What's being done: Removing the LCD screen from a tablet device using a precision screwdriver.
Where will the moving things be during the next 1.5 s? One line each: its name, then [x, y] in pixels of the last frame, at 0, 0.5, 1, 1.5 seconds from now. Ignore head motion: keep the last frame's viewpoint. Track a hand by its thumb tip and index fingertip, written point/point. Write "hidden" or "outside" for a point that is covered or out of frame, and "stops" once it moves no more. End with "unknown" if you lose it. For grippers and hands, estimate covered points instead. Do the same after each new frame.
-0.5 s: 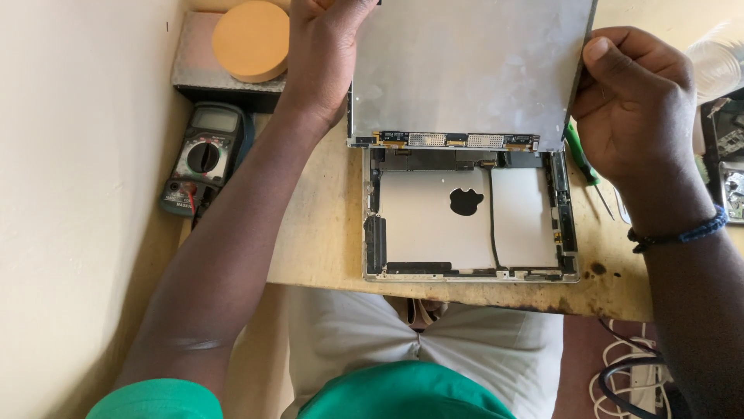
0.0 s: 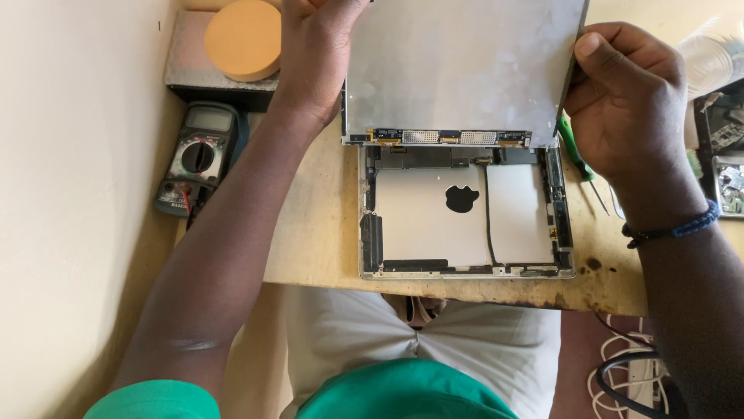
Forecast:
silver-backed tablet LCD panel: [459, 58] [463, 41] [492, 52] [465, 63]
right hand: [583, 43]/[572, 43] [606, 27]/[574, 48] [535, 129]/[525, 121] [553, 86]/[527, 79]

